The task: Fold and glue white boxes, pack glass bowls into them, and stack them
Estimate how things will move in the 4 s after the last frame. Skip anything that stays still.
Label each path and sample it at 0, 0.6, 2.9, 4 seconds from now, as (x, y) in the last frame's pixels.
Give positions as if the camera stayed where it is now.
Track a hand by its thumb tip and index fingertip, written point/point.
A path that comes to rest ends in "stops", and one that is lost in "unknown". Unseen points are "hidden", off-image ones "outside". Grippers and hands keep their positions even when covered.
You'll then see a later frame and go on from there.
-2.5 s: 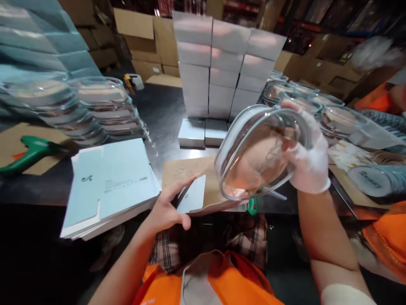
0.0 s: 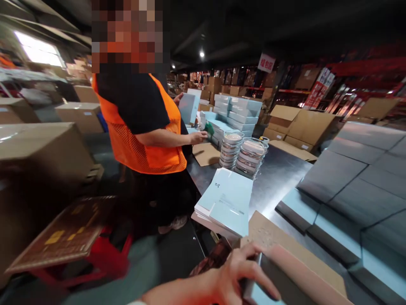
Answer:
white cardboard box: (279, 280) (262, 302) outside outside
left hand: outside/(272, 288) (252, 301)/(247, 283) outside (287, 271)/(273, 262)

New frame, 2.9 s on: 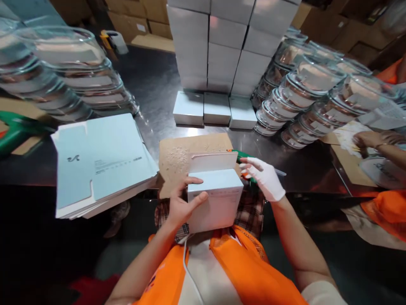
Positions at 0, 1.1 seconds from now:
white cardboard box: (214, 197) (208, 190)
left hand: (205, 191)/(199, 186) (188, 165)/(183, 167)
right hand: (241, 165)/(239, 163) (223, 219)/(220, 213)

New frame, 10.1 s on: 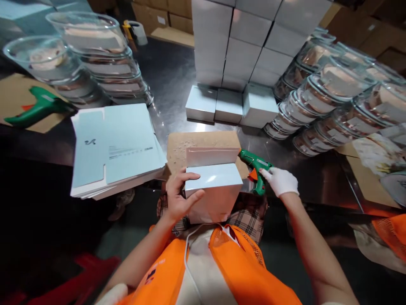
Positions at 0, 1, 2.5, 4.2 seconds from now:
white cardboard box: (213, 188) (212, 209) hidden (324, 142)
clear glass bowl: (340, 76) (340, 76) (356, 75) outside
right hand: (257, 167)/(262, 176) (227, 199)/(219, 185) (350, 82)/(355, 83) outside

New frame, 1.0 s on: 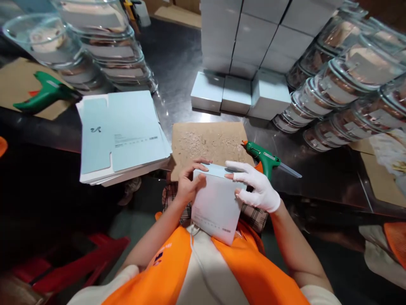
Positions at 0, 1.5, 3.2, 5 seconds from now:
white cardboard box: (217, 202) hidden (344, 137) (225, 183)
clear glass bowl: (376, 64) (395, 56) outside hidden
right hand: (232, 192)/(225, 177) (383, 66)/(388, 67) outside (248, 178)/(257, 169)

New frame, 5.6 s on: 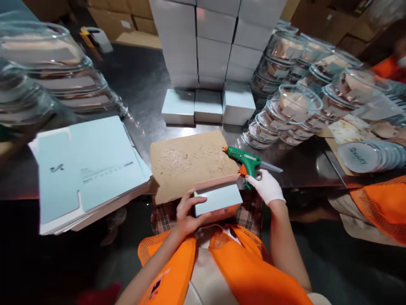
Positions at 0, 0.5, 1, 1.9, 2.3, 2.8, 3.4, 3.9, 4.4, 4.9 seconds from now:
green hot glue gun: (246, 161) (247, 160) (247, 160) hidden hidden (256, 173) (232, 161) stops
white cardboard box: (218, 202) (212, 188) (193, 207) (213, 194) (214, 189) (206, 197) (214, 204) (206, 213) (200, 191) (207, 90)
left hand: (207, 211)/(202, 201) (198, 220)/(193, 192) (185, 223)/(179, 210) (210, 192)/(205, 185) (213, 199)/(208, 191) (201, 197)/(196, 190) (200, 199)/(197, 192) (197, 201)/(194, 198) (163, 169)/(167, 165) (127, 189)/(103, 173)
right hand: (247, 176)/(257, 174) (218, 202)/(221, 182) (261, 177)/(259, 172) unknown

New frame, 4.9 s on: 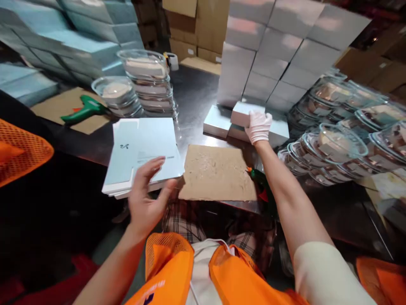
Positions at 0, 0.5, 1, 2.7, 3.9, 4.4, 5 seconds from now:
green hot glue gun: (259, 180) (259, 180) (259, 180) (259, 180) (293, 202) (251, 219) (281, 194)
white cardboard box: (143, 151) (173, 177) (217, 215) hidden (229, 204) (232, 201) (226, 203)
right hand: (247, 126)/(250, 113) (254, 188)/(253, 176) (256, 206)/(261, 189) unknown

